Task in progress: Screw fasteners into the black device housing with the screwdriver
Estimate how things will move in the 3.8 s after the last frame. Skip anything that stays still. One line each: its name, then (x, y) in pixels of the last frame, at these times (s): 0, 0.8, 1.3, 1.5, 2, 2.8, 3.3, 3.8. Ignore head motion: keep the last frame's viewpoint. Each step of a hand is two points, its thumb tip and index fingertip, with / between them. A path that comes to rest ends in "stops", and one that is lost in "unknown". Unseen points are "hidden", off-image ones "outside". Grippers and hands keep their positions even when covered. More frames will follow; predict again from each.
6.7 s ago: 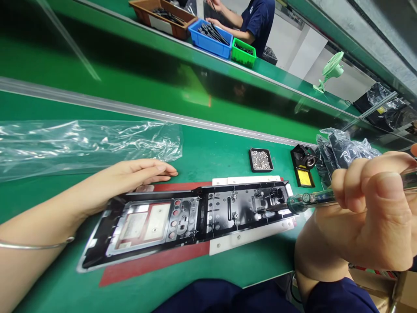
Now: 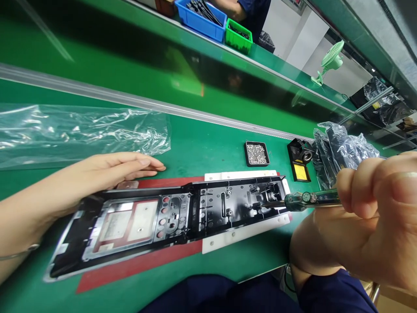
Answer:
transparent electric screwdriver: (326, 198) (323, 187) (322, 190) (321, 191) (324, 192) (327, 196) (324, 195) hidden
right hand: (388, 184)/outside (392, 167)/outside unknown

